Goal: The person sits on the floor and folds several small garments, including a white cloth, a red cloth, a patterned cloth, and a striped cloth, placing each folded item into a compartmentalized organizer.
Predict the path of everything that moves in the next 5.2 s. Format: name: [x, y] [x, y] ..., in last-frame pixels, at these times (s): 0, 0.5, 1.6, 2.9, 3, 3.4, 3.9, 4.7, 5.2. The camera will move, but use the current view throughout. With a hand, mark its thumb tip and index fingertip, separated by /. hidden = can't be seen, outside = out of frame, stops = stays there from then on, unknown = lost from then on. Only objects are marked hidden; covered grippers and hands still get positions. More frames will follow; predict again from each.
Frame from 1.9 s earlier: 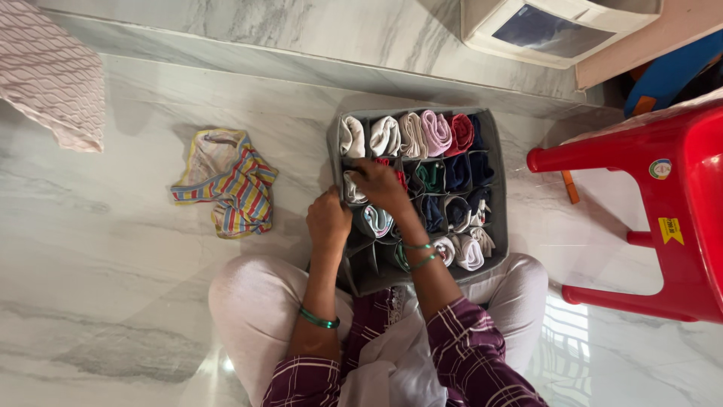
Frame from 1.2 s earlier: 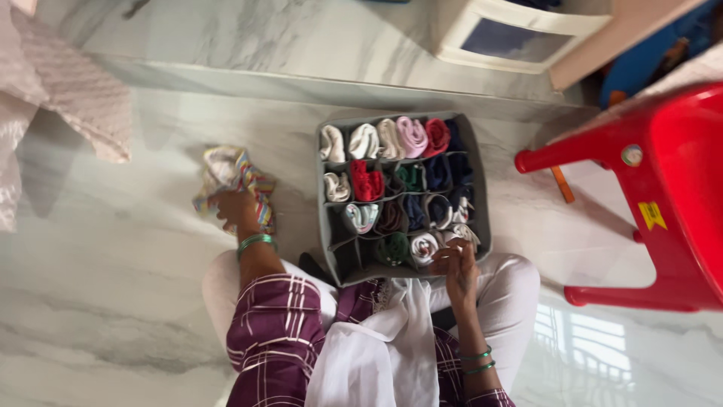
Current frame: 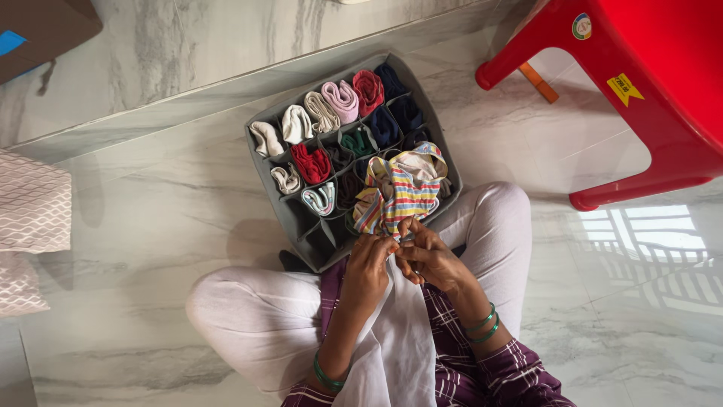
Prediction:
multicolored striped tank top: [401, 192] [401, 195] [397, 194] [394, 192] [394, 191] [385, 200] [395, 195] [363, 221] [415, 105]
left hand: [386, 251]/[393, 242] [387, 260]/[397, 250] [386, 251]/[393, 243] [383, 248]/[386, 239] [376, 242]/[376, 237] [360, 221]/[353, 220] [359, 214]/[354, 205] [226, 143]/[245, 134] [181, 120]/[186, 108]
right hand: [399, 249]/[401, 233] [403, 255]/[404, 241] [401, 248]/[404, 231] [398, 244]/[403, 229] [401, 230]/[407, 218] [387, 177]/[394, 162] [445, 169]/[444, 154] [481, 240]/[463, 212] [588, 148]/[597, 101]

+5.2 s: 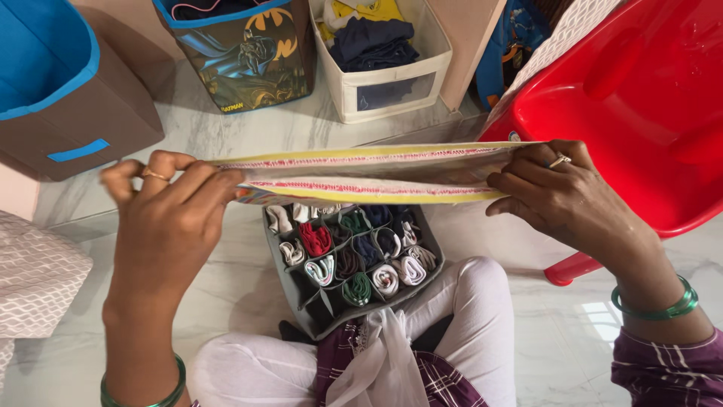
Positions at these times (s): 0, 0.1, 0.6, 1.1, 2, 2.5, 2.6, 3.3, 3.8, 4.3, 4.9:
multicolored striped tank top: [367, 176] [368, 178] [372, 241] [348, 178] [339, 218] [383, 335] [379, 330] [383, 322] [377, 323] [371, 330] [378, 309]
left hand: [227, 186]/[232, 179] [233, 189]/[239, 177] [214, 205]/[212, 196] [216, 174]/[228, 161] [244, 208]/[241, 203] outside/[320, 403] outside/[322, 392] [338, 277]/[331, 277] [327, 313]/[320, 314] [311, 319]/[308, 316] [303, 308]/[292, 300]
right hand: [496, 212]/[493, 182] [496, 212]/[492, 185] [539, 222]/[530, 218] [495, 161]/[481, 156] [506, 215]/[508, 211] [481, 388]/[461, 371] [475, 385]/[452, 364] [404, 247]/[404, 234] [426, 304]/[429, 295] [412, 304]/[420, 303] [442, 293]/[442, 277]

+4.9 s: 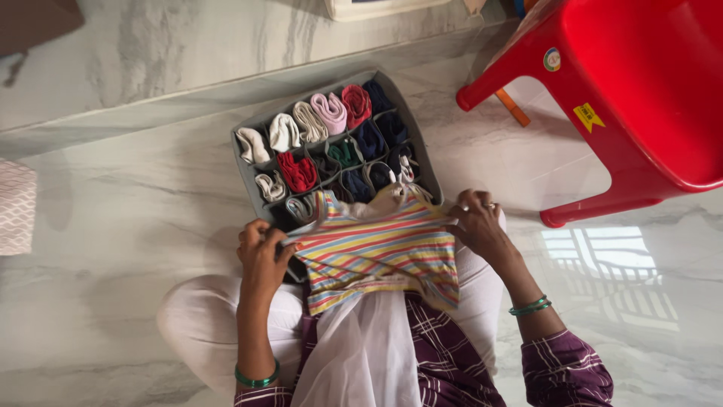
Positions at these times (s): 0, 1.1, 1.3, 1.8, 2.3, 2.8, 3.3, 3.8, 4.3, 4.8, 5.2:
multicolored striped tank top: [378, 249] [396, 222] [385, 230] [402, 188] [394, 216] [384, 223] [373, 226] [374, 233] [375, 240] [381, 238] [398, 221]
left hand: [297, 248]/[283, 240] [263, 243]/[284, 234] [258, 247]/[295, 238] [409, 245]/[385, 195] [353, 228]/[357, 213] [345, 207]/[345, 196] [344, 272]/[355, 267] [358, 276]/[352, 259] [350, 233]/[340, 237] [367, 241]/[370, 209] [359, 201]/[371, 193]
right hand: [446, 232]/[448, 216] [520, 195]/[527, 197] [511, 214]/[518, 214] [404, 226]/[403, 206] [440, 232]/[441, 216] [430, 211]/[431, 194] [419, 263]/[410, 257] [422, 249]/[414, 240] [399, 237]/[405, 233] [388, 255]/[399, 231] [443, 229]/[433, 213]

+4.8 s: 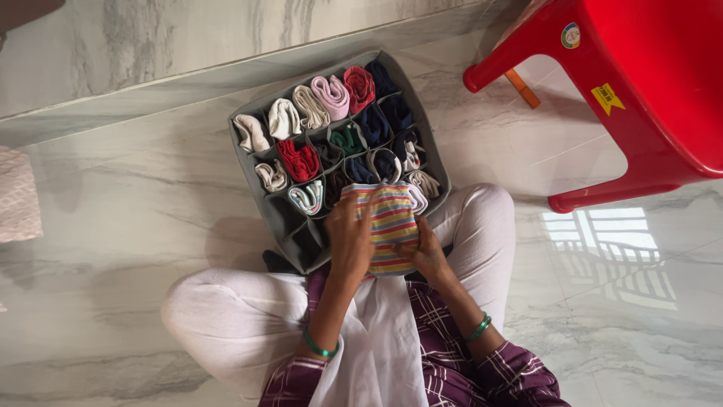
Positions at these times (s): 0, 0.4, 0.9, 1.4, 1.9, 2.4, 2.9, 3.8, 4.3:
multicolored striped tank top: [384, 228] [403, 211] [315, 204] [357, 241] [366, 199] [365, 191] [368, 190] [357, 186] [338, 193]
left hand: [370, 231]/[373, 198] [362, 190]/[375, 181] [329, 243]/[338, 219] [325, 240]/[323, 224] [366, 242]/[354, 209] [383, 238]/[369, 216] [344, 191]/[331, 182] [372, 202]/[370, 175] [331, 204]/[326, 199]
right hand: [392, 245]/[403, 220] [451, 219]/[442, 202] [385, 239]/[386, 218] [401, 232]/[401, 221] [415, 223]/[406, 208] [408, 200]/[405, 186] [400, 173]/[412, 168] [377, 174]/[388, 170] [336, 181]/[348, 168]

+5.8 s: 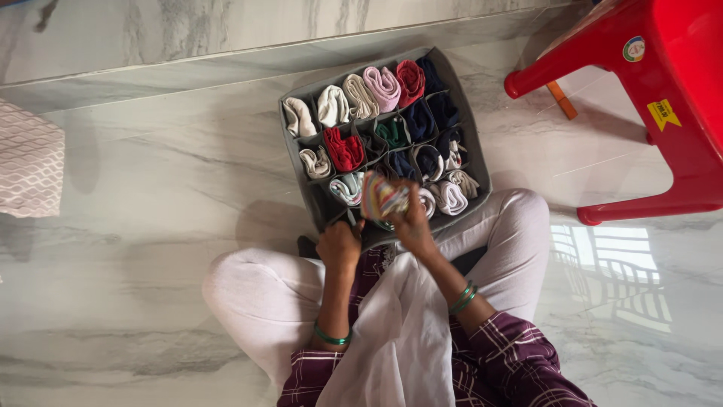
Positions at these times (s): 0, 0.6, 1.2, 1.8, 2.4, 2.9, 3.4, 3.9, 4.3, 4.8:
multicolored striped tank top: [383, 198] [361, 232] [322, 214] [317, 202] [326, 189] stops
left hand: [358, 222]/[346, 232] [353, 237]/[348, 238] [319, 222]/[308, 220] [316, 220]/[309, 219] [322, 218]/[305, 215] [314, 224]/[300, 211] [310, 213]/[295, 208] [369, 144]/[348, 119] [359, 153]/[345, 131] [370, 188]/[362, 185]
right hand: [387, 212]/[393, 186] [368, 248]/[362, 214] [326, 220]/[320, 196] [321, 205]/[319, 194] [423, 167]/[423, 157] [467, 170]/[473, 170] [457, 164]/[460, 167] [408, 130]/[417, 104] [407, 132]/[412, 109] [410, 172]/[415, 147]

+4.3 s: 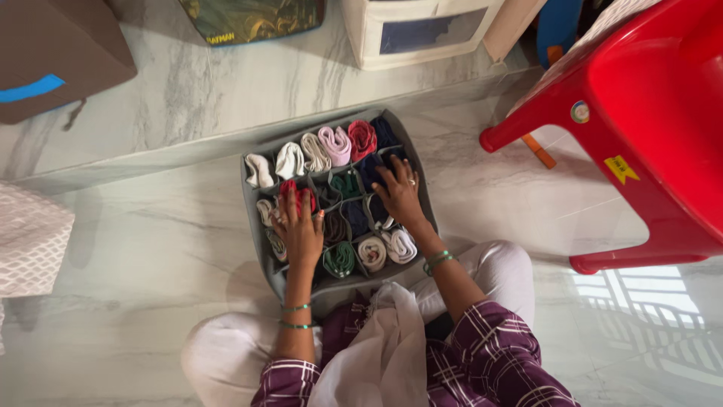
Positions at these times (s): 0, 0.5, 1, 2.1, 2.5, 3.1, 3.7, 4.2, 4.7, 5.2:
rolled blue garment: [355, 216] [355, 216] [355, 218] [351, 224] [350, 225] [352, 222] [277, 240] [281, 237] [282, 236] [337, 184]
rolled dark green garment: [343, 184] [343, 184] [343, 184] [343, 184] [343, 184] [343, 184] [341, 188] [341, 188] [345, 192] [429, 204]
left hand: [324, 213]/[309, 193] [336, 245]/[328, 242] [366, 229]/[348, 222] [354, 232]/[338, 232] [355, 232]/[337, 232] [362, 231]/[341, 231] [287, 240]/[274, 241] [293, 239]/[280, 239] [295, 237]/[281, 235] [351, 189]/[332, 189]
right hand: [371, 189]/[375, 168] [374, 227]/[377, 203] [399, 212]/[404, 202] [397, 214]/[401, 208] [397, 214]/[401, 208] [397, 213]/[400, 208] [345, 198]/[355, 174] [355, 193]/[354, 168] [352, 203]/[362, 176] [427, 212]/[445, 203]

